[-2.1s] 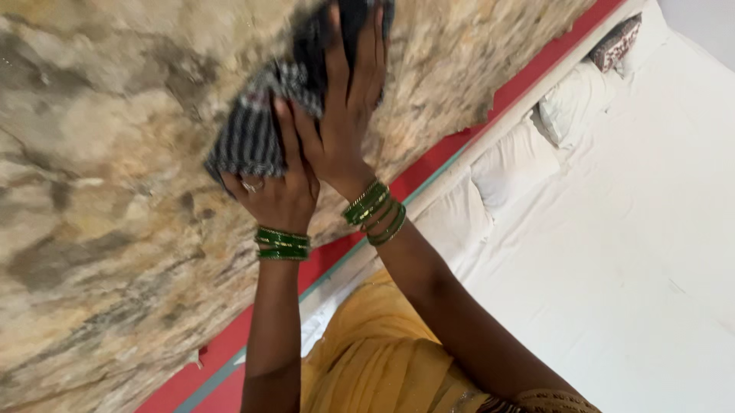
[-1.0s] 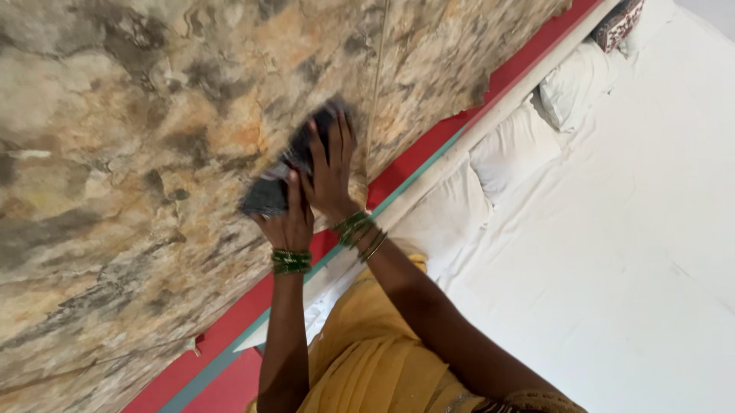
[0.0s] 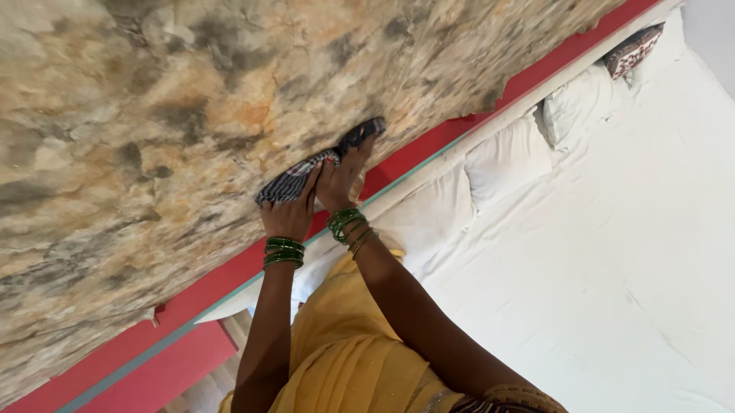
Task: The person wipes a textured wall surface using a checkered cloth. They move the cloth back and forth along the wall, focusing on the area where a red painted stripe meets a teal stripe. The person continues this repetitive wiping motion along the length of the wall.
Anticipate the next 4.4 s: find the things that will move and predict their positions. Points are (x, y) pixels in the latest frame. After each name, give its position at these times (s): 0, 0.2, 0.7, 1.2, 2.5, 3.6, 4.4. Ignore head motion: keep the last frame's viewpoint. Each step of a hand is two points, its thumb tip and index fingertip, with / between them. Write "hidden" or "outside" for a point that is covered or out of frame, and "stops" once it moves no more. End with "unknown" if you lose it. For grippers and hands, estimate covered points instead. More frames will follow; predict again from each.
dark checkered cloth: (319, 163) (316, 172) (310, 188) (314, 197) (298, 171) (308, 133) (277, 117)
left hand: (313, 191)/(316, 164) (307, 200)/(316, 172) (306, 216)/(316, 190) (306, 226)/(310, 213) (297, 200)/(297, 178) (313, 174)/(307, 151) (299, 157)/(271, 124)
right hand: (330, 156)/(360, 136) (326, 166)/(349, 154) (335, 169)/(349, 163) (343, 174)/(351, 174) (310, 164)/(346, 145) (310, 135)/(340, 91) (258, 125)/(272, 74)

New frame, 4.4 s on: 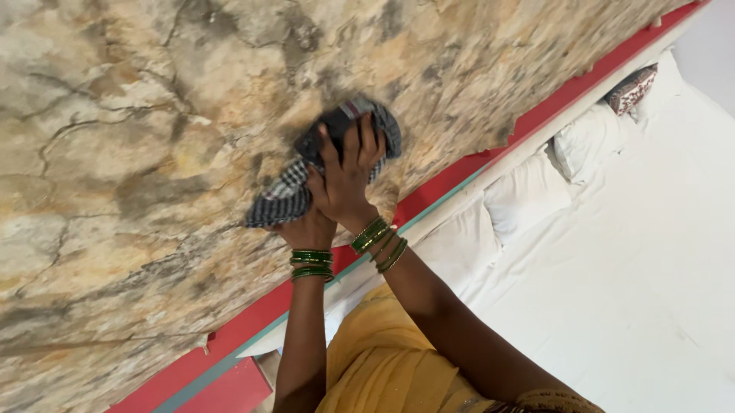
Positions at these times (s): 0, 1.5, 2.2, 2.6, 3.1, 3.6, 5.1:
dark checkered cloth: (318, 161) (332, 202) (467, 159) (464, 90) (396, 191) (392, 213) (354, 244)
left hand: (332, 195)/(307, 168) (326, 237)/(323, 224) (456, 186)/(455, 152) (459, 149)/(446, 129) (388, 223)/(381, 206) (396, 226)/(382, 204) (363, 250)/(343, 234)
right hand: (310, 168)/(322, 127) (340, 197)/(361, 178) (524, 171)/(551, 127) (496, 84)/(540, 42) (402, 199)/(408, 192) (417, 206)/(450, 174) (375, 249)/(381, 222)

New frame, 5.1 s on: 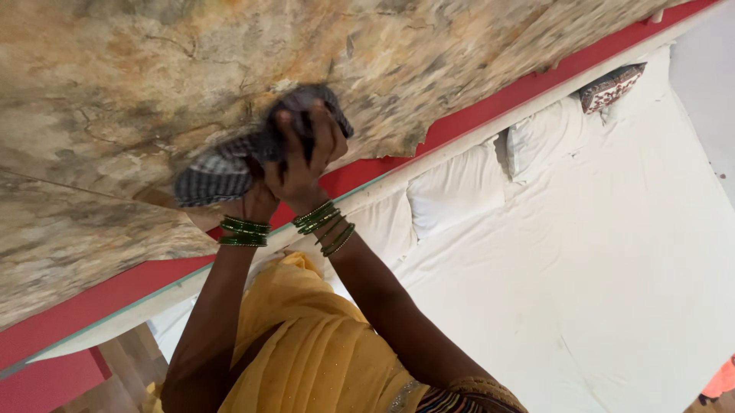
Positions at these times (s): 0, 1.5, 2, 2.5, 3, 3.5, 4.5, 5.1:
dark checkered cloth: (262, 147) (251, 201) (265, 202) (273, 200) (237, 192) (318, 181) (275, 207) (313, 187)
left hand: (278, 167)/(259, 143) (262, 223)/(251, 203) (283, 221)/(277, 209) (283, 220)/(279, 212) (248, 208)/(247, 203) (334, 197)/(328, 185) (288, 231)/(277, 216) (321, 213)/(319, 191)
right hand: (275, 148)/(287, 112) (260, 213)/(267, 191) (279, 208)/(284, 188) (282, 206)/(287, 190) (255, 200)/(252, 184) (335, 188)/(332, 170) (303, 212)/(285, 192) (340, 197)/(323, 172)

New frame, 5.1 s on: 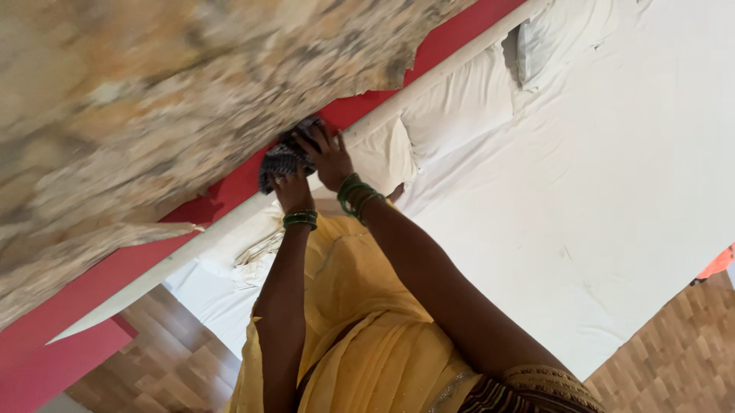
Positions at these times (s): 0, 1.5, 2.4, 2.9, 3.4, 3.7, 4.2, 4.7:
dark checkered cloth: (288, 153) (382, 120) (379, 113) (391, 112) (495, 49) (461, 57) (432, 62) (440, 51)
left hand: (303, 180)/(296, 156) (383, 142)/(386, 133) (379, 140)/(381, 134) (411, 143)/(399, 120) (493, 91)/(488, 63) (449, 86)/(431, 67) (418, 83)/(413, 81) (432, 76)/(426, 62)
right hand: (321, 160)/(296, 134) (405, 115)/(400, 88) (399, 110)/(394, 83) (423, 111)/(406, 91) (519, 41)/(517, 5) (494, 41)/outside (469, 47)/(464, 21) (475, 39)/(472, 16)

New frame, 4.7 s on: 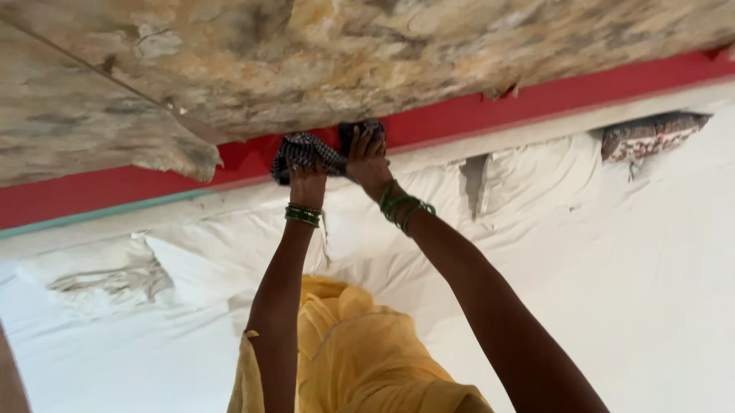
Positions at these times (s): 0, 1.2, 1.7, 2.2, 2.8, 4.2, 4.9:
dark checkered cloth: (325, 150) (354, 132) (351, 129) (326, 142) (340, 140) (384, 136) (392, 140)
left hand: (317, 170)/(313, 155) (374, 154)/(357, 139) (375, 143)/(359, 131) (343, 149)/(329, 144) (359, 161)/(343, 147) (388, 149)/(382, 137) (384, 153)/(377, 145)
right hand: (360, 151)/(358, 129) (383, 147)/(385, 119) (376, 138)/(382, 123) (338, 142)/(339, 114) (349, 152)/(346, 131) (397, 134)/(427, 119) (423, 134)/(449, 128)

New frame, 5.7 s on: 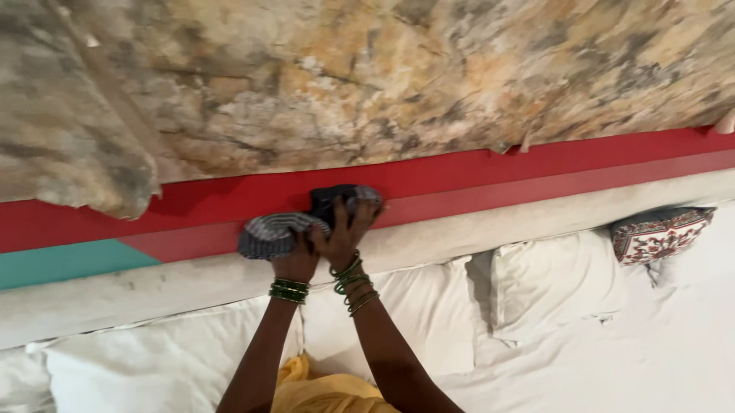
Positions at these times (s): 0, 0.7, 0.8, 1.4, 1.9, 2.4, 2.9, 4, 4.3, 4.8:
dark checkered cloth: (309, 221) (338, 204) (294, 206) (245, 226) (245, 198) (343, 182) (217, 202) (252, 242) (226, 238) (181, 247)
left hand: (314, 238)/(296, 223) (346, 222)/(337, 209) (307, 219)/(296, 208) (276, 227)/(265, 212) (274, 208)/(259, 192) (354, 206)/(349, 188) (244, 225)/(230, 206) (273, 258)/(262, 243) (248, 249)/(238, 232) (207, 248)/(184, 233)
right hand: (314, 227)/(340, 198) (358, 204)/(371, 183) (314, 211)/(323, 188) (247, 237)/(256, 214) (261, 208)/(269, 185) (361, 186)/(372, 163) (225, 209)/(233, 187) (258, 245)/(281, 219) (229, 238)/(249, 219) (196, 262)/(209, 238)

